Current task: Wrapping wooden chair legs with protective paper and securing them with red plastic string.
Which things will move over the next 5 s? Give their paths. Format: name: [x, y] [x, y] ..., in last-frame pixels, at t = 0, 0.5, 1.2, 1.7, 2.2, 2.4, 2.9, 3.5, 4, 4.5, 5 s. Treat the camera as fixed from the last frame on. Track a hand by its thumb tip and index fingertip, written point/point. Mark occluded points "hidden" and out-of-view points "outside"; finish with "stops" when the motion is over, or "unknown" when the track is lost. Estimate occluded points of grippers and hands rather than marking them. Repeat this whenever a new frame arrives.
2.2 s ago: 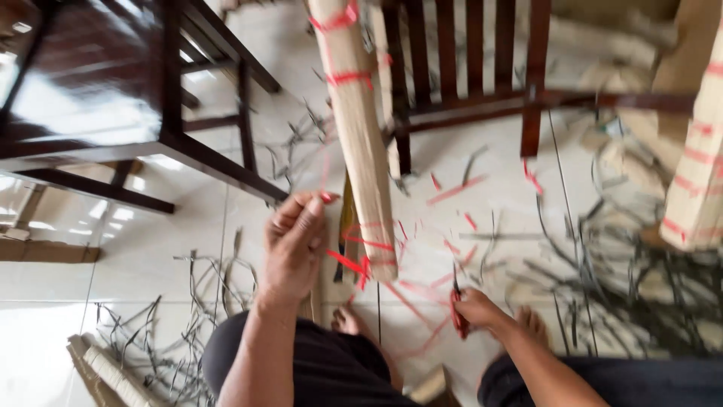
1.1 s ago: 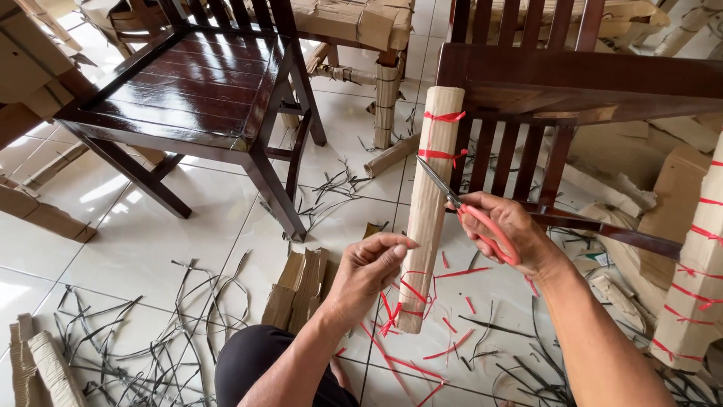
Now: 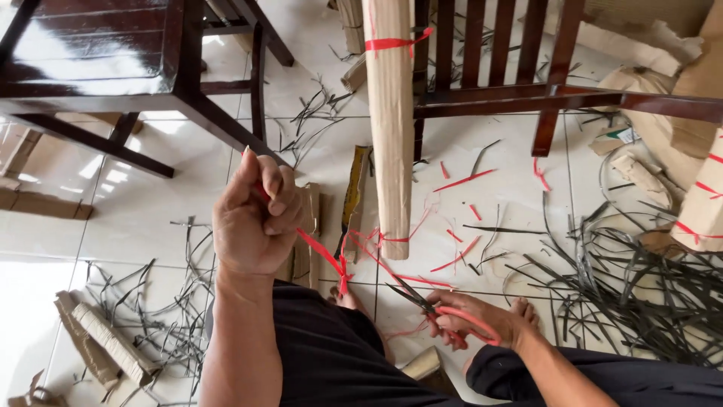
red-handled scissors: [443, 312] [381, 302] [449, 294] [450, 304] stops
red plastic string piece: [308, 240] [302, 256] [313, 195] [384, 198] [419, 161] [433, 163] [403, 144] [365, 119] [368, 129] [354, 139] [421, 146]
left hand: [253, 158]/[269, 193] [260, 179]/[280, 213] [304, 163]/[329, 186] [372, 165]/[402, 188] [323, 143]/[356, 151] [351, 169]/[360, 170] [400, 178]/[408, 190] [383, 144]/[393, 146] [391, 139]/[411, 159] [358, 134]/[372, 138] [400, 150]/[406, 144]
right hand: [436, 325]/[425, 310] [366, 315]/[358, 299] [452, 305]/[457, 291] [392, 239]/[384, 245] [495, 182]/[476, 192] [470, 194]/[456, 200] [420, 193]/[412, 205] [416, 162]/[408, 174] [416, 160]/[410, 175] [432, 147]/[428, 162] [418, 152]/[424, 151]

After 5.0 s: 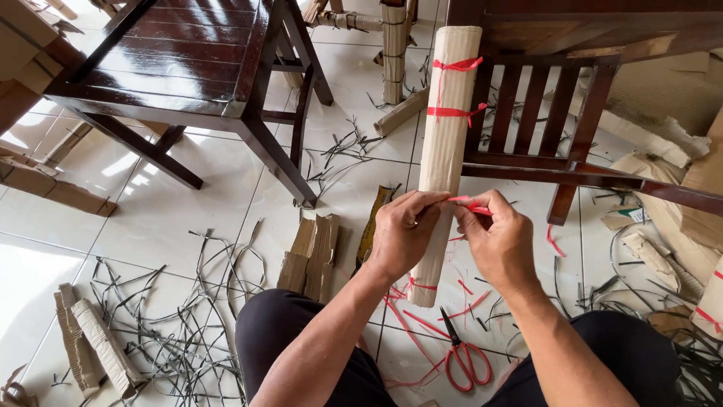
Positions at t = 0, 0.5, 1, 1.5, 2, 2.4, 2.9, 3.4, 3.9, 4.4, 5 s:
red plastic string piece: [461, 201] [460, 219] [447, 206] [433, 197] [438, 207] [441, 206] [452, 214] [452, 218] [449, 220] [445, 217] [437, 205]
left hand: [441, 202]/[449, 198] [440, 216]/[451, 203] [439, 207]/[445, 204] [429, 204]/[433, 209] [422, 209]/[436, 204] [437, 217]/[436, 204] [434, 210]/[447, 200] [438, 215]/[443, 206] [435, 214]/[439, 208] [433, 215]/[436, 204] [421, 208]/[421, 206]
right hand: [457, 206]/[462, 206] [445, 212]/[447, 209] [454, 204]/[449, 195] [444, 196]/[444, 196] [455, 203]/[451, 212] [445, 218]/[442, 221] [445, 220]/[448, 202] [448, 203]/[436, 190] [439, 201]/[430, 200] [441, 215]/[439, 207] [453, 205]/[454, 212]

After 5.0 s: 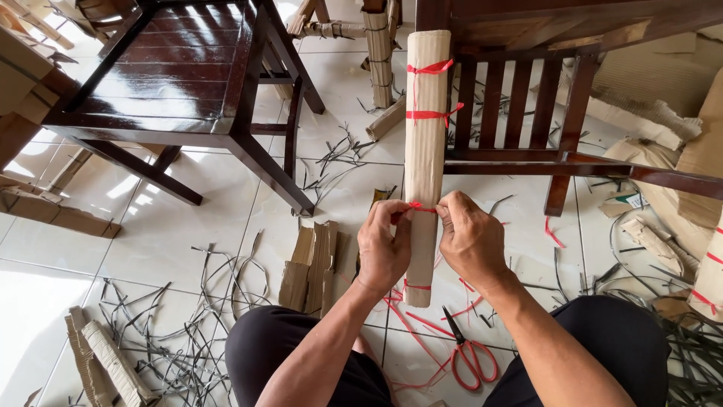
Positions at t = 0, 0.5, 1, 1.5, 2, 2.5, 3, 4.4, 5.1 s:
red plastic string piece: [420, 207] [399, 199] [407, 208] [412, 212] stops
red plastic string piece: [416, 335] [416, 335] [416, 335] [416, 335] [416, 335] [416, 335] [416, 335] [418, 338] [455, 276]
left hand: [407, 211]/[407, 208] [406, 203]/[404, 203] [406, 203]/[402, 201] [372, 204]/[377, 207] [397, 214]/[372, 195] [409, 261]/[408, 250] [355, 212]/[347, 201] [427, 311]/[431, 306] [489, 294]/[495, 313]
right hand: [438, 205]/[441, 213] [404, 220]/[406, 224] [402, 230]/[400, 223] [463, 219]/[464, 231] [443, 261]/[435, 246] [453, 396]/[447, 396] outside [430, 358]/[441, 365] [515, 305]/[477, 279]

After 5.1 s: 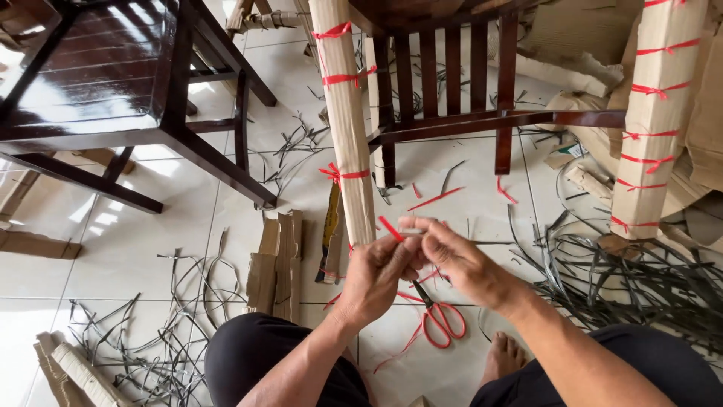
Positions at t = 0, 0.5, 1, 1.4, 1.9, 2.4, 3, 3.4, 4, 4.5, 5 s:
red plastic string piece: [392, 230] [420, 167] [376, 214] [366, 207] [364, 210] [367, 214] [361, 216] [354, 216] [357, 215] stops
left hand: [416, 237]/[425, 255] [311, 199]/[317, 203] [346, 200]/[352, 205] [356, 209]/[359, 205] [372, 220]/[374, 214] [368, 222]/[351, 211] [365, 219]/[370, 225] [359, 217]/[363, 221] [351, 216]/[341, 207] [346, 228]/[341, 213] [337, 223]/[337, 225]
right hand: [433, 240]/[405, 226] [450, 198]/[440, 207] [384, 215]/[378, 224] [391, 208]/[385, 226] [382, 219]/[387, 210] [394, 206]/[406, 218] [381, 241]/[382, 249] [382, 224]/[366, 212] [381, 216]/[369, 201] [386, 208]/[393, 217] [393, 207]/[397, 216]

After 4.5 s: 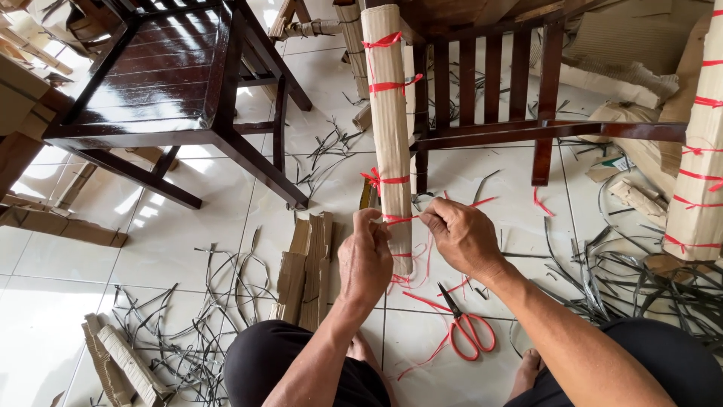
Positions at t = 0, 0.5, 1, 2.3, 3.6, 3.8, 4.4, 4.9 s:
left hand: [381, 232]/[378, 218] [373, 227]/[373, 229] [374, 214]/[373, 222] [407, 219]/[410, 216] [392, 219]/[395, 217] [397, 220]/[402, 217] [400, 222]/[399, 223] [384, 229]/[384, 234]
right hand: [423, 215]/[429, 224] [428, 214]/[432, 223] [425, 212]/[425, 228] [414, 214]/[412, 205] [406, 217]/[404, 216] [408, 214]/[405, 216] [408, 215]/[405, 217] [418, 206]/[421, 211]

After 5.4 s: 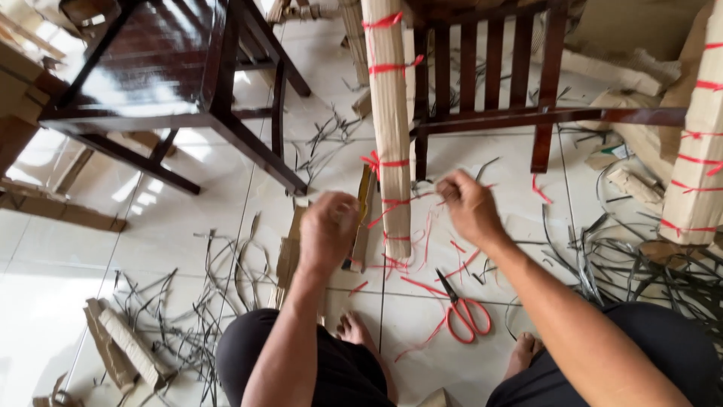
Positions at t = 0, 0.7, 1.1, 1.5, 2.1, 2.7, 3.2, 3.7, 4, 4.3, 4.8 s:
red plastic string piece: [425, 286] [425, 286] [425, 286] [459, 293] [451, 283] [447, 283] [452, 254] [513, 200] [626, 167] [715, 183] [699, 161]
cardboard strip with yellow print: [363, 217] [363, 217] [363, 217] [363, 217] [363, 217] [363, 217] [362, 215] [438, 267] [512, 252] [542, 218] [551, 175]
left hand: [353, 206]/[356, 205] [300, 199]/[300, 195] [346, 190]/[347, 185] [344, 177]/[341, 173] [237, 203]/[241, 199] [346, 228]/[345, 229] [369, 246]/[357, 237] [435, 293]/[427, 291] [485, 283]/[483, 275] [500, 239]/[499, 228] [488, 171]/[489, 143]
right hand: [438, 186]/[437, 189] [480, 293]/[474, 292] [445, 305]/[443, 296] [446, 303]/[446, 303] [456, 299]/[454, 296] [456, 302]/[452, 299] [452, 284]/[454, 293] [488, 217]/[488, 224] [581, 183]/[577, 189] [598, 178]/[593, 197] [591, 163]/[590, 185]

